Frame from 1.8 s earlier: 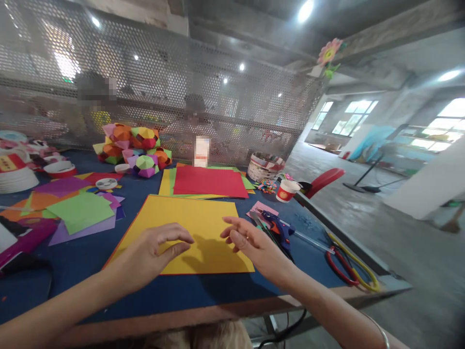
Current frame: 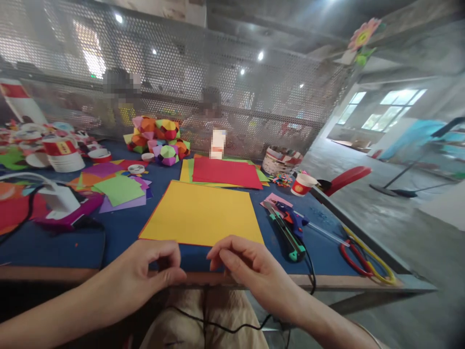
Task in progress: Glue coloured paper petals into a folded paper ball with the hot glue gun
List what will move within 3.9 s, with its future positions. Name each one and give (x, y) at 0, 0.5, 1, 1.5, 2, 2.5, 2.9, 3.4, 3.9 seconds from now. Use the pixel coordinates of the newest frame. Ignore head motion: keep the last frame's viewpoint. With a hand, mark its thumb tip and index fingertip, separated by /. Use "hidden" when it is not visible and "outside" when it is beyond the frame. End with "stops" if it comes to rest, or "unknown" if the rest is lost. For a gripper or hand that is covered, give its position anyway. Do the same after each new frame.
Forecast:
left hand: (181, 280)/(165, 294) (187, 264)/(192, 275) (190, 257)/(193, 266) (193, 253)/(187, 260) (197, 264)/(194, 267) (186, 239)/(184, 253) (187, 246)/(195, 250) (193, 237)/(197, 242) (196, 248)/(209, 249)
right hand: (216, 249)/(207, 261) (195, 267)/(180, 277) (190, 265)/(186, 269) (184, 283)/(197, 281) (201, 252)/(190, 284) (202, 255)/(182, 254) (205, 269)/(180, 250) (206, 258)/(183, 243) (205, 244)/(186, 254)

